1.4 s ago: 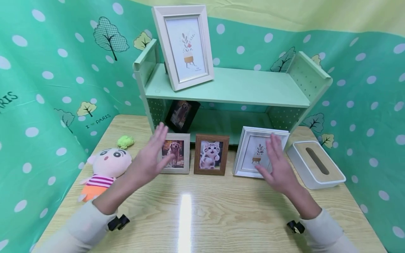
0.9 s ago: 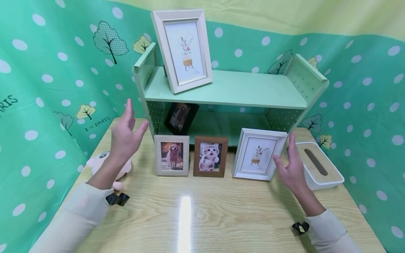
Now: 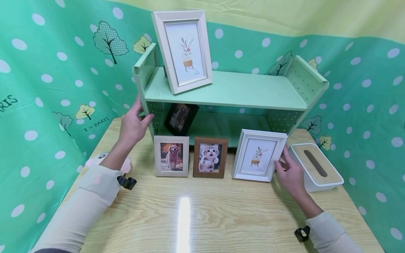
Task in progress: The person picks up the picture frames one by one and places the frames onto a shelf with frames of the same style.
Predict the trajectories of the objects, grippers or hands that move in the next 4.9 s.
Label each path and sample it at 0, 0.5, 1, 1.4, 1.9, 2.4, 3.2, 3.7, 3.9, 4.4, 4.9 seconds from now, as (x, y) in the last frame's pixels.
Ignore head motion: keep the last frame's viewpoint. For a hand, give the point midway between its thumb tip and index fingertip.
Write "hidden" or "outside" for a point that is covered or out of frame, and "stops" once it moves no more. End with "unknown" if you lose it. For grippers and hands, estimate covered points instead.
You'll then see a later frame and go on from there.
large white frame with plant print: (258, 155) (258, 155) (258, 155) (262, 153) (263, 150) (267, 146) (274, 132) (275, 123) (277, 121) (280, 115) (285, 105)
right hand: (279, 152) (278, 154) (279, 154) (283, 152) (286, 150) (291, 147) (303, 132) (305, 123) (307, 120) (312, 114) (319, 104)

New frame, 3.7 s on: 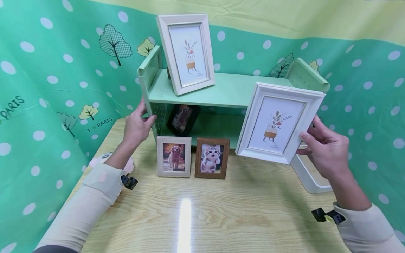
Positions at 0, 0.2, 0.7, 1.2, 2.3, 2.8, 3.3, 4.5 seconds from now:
large white frame with plant print: (277, 124) (278, 122) (282, 115) (286, 105) (294, 79) (289, 73) (279, 67) (275, 64)
right hand: (306, 123) (308, 121) (313, 115) (319, 105) (329, 78) (321, 68) (308, 62) (299, 57)

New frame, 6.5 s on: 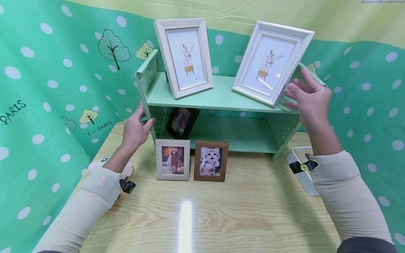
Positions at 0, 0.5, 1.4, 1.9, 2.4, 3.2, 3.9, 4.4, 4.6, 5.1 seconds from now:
right hand: (295, 74) (294, 88) (277, 115) (265, 126) (251, 134) (235, 144) (225, 152) stops

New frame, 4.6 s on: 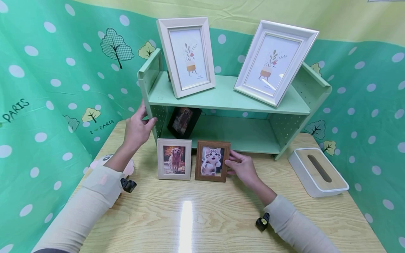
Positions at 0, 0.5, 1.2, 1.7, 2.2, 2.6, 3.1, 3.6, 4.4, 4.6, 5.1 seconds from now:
brown frame with kitten photo: (212, 161) (214, 160) (217, 153) (218, 151) (218, 149) (217, 148) (217, 145) (217, 142) (218, 136) (218, 135) (218, 131)
right hand: (226, 156) (228, 155) (231, 149) (233, 146) (233, 144) (233, 143) (233, 141) (232, 139) (231, 133) stops

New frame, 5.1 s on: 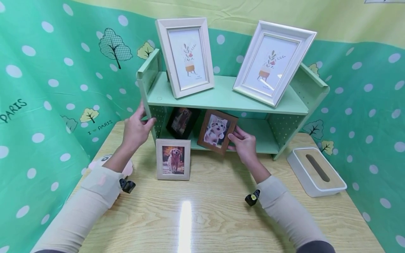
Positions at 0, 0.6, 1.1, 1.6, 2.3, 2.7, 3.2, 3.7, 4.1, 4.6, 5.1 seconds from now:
right hand: (231, 130) (230, 128) (230, 126) (229, 126) (228, 125) (228, 124) (227, 124) (227, 126) (228, 128) (228, 132) (220, 137)

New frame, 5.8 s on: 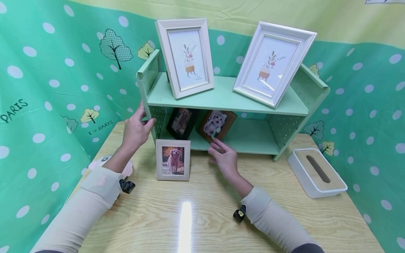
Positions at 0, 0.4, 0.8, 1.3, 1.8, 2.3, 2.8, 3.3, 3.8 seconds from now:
right hand: (209, 144) (204, 146) (201, 148) (196, 151) (191, 153) (188, 154) stops

